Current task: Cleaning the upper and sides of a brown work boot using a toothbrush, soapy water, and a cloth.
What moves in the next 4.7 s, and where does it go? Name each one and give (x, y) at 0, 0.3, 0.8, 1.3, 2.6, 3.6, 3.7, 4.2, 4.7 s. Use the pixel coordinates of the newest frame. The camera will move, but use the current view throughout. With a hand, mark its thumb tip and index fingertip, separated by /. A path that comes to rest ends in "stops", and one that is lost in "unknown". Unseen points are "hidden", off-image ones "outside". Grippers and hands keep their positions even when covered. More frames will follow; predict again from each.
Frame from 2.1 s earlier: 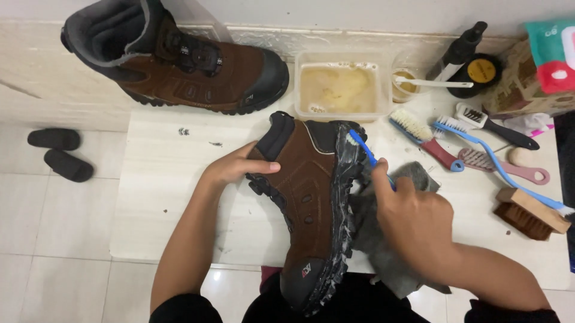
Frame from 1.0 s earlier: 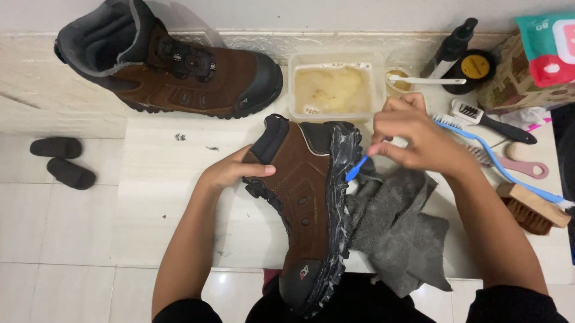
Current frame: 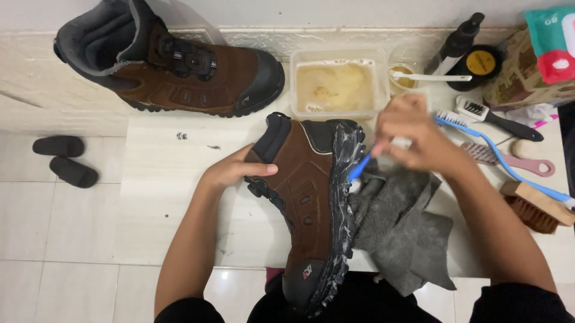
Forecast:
blue toothbrush: (370, 156) (361, 169) (368, 139) (352, 194) (374, 185) (366, 243) (376, 196) (358, 249) (362, 234)
right hand: (371, 151)/(384, 147) (361, 163)/(377, 159) (365, 142)/(383, 139) (350, 186)/(364, 183) (370, 185)/(379, 178) (366, 251)/(367, 237) (374, 210)/(378, 199) (362, 251)/(366, 237) (361, 247)/(368, 235)

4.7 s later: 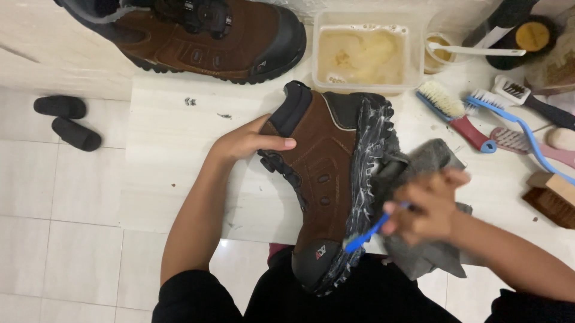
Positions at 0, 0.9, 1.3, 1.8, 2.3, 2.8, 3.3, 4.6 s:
blue toothbrush: (385, 218) (389, 223) (395, 200) (395, 178) (384, 204) (385, 188) (390, 186) (421, 66)
left hand: (293, 142)/(301, 115) (296, 147)/(301, 121) (296, 148)/(301, 124) (293, 147)/(299, 122) (296, 148)/(299, 122) (297, 149)/(301, 123) (294, 147)/(299, 121) (247, 74)/(294, 103)
right hand: (383, 233)/(390, 220) (391, 231)/(396, 215) (399, 206)/(397, 192) (397, 182)/(400, 175) (389, 202)/(386, 193) (387, 196)/(388, 186) (395, 182)/(391, 173) (423, 64)/(432, 63)

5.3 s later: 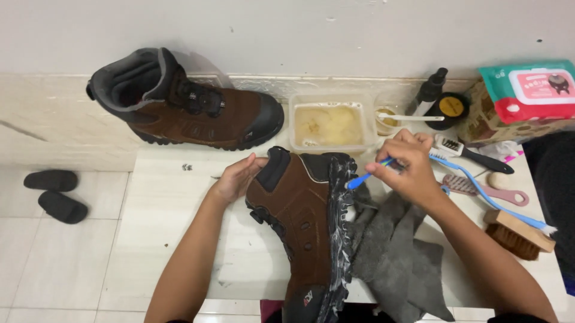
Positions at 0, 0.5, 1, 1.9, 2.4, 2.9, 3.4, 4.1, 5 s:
blue toothbrush: (374, 170) (367, 192) (372, 183) (376, 159) (365, 171) (370, 170) (356, 208) (365, 209) (362, 207)
left hand: (250, 153)/(276, 162) (261, 159)/(280, 162) (265, 166)/(280, 162) stops
right hand: (365, 166)/(383, 169) (366, 174)/(378, 185) (376, 163)/(390, 176) (379, 143)/(389, 157) (369, 156)/(371, 160) (371, 162)/(375, 166) (359, 190)/(363, 192) (369, 185)/(375, 192) (368, 186)/(372, 193)

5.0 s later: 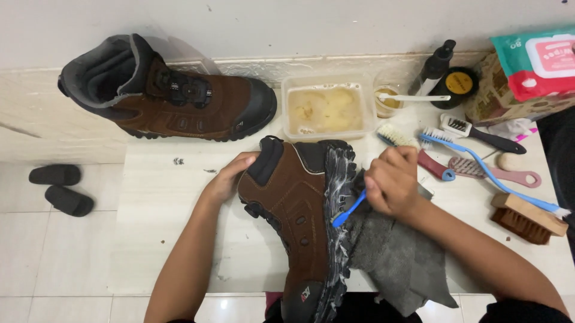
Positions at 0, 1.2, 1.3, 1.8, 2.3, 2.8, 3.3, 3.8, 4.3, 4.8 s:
blue toothbrush: (361, 198) (366, 245) (369, 216) (356, 266) (367, 262) outside (347, 294) (338, 298) (368, 252) (361, 264)
left hand: (259, 158)/(271, 153) (255, 164)/(268, 154) (255, 164)/(267, 154) (262, 161)/(276, 156) (254, 158)/(280, 163) (255, 158)/(276, 166) (257, 158)/(274, 170) (257, 159)/(274, 168) (258, 159)/(275, 168) (265, 158)/(277, 155)
right hand: (367, 176)/(372, 183) (365, 237)/(374, 229) (368, 212)/(376, 211) (351, 243)/(368, 242) (364, 247)/(379, 252) (327, 314)/(347, 310) (344, 288)/(360, 293) (347, 271)/(365, 281) (372, 238)/(391, 249) (360, 229)/(374, 240)

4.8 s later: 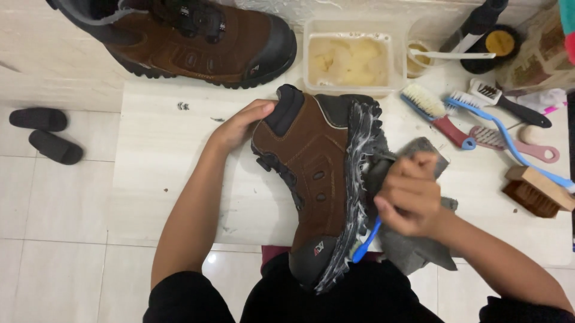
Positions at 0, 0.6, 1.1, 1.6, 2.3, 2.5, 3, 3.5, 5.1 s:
blue toothbrush: (377, 223) (374, 201) (390, 166) (384, 197) (414, 114) (403, 132) (390, 136) (385, 130) (382, 178)
left hand: (283, 106)/(295, 106) (277, 108)/(289, 106) (280, 106)/(292, 105) (281, 106)/(293, 104) (278, 107)/(292, 105) (275, 110)/(291, 106) (275, 112)/(288, 104) (278, 112)/(291, 104) (271, 116)/(286, 105)
right hand: (382, 188)/(392, 201) (378, 168)/(390, 184) (392, 149)/(403, 169) (388, 164)/(396, 179) (424, 99)/(428, 121) (413, 112)/(418, 129) (401, 111)/(408, 126) (392, 114)/(401, 126) (383, 162)/(392, 173)

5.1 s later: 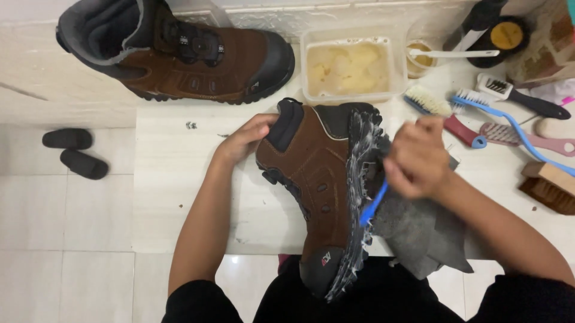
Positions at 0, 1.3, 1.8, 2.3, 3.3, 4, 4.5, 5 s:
blue toothbrush: (384, 187) (364, 282) (382, 257) (344, 295) (386, 256) (379, 248) (394, 220) (398, 191)
left hand: (272, 130)/(287, 118) (276, 134)/(294, 125) (277, 133)/(296, 124) (275, 131)/(290, 120) (276, 130)/(292, 123) stops
right hand: (382, 172)/(394, 181) (417, 252)/(417, 258) (475, 235)/(460, 260) (350, 282)/(366, 284) (394, 233)/(404, 246) (382, 218)/(391, 218) (403, 192)/(408, 192) (393, 174)/(402, 182)

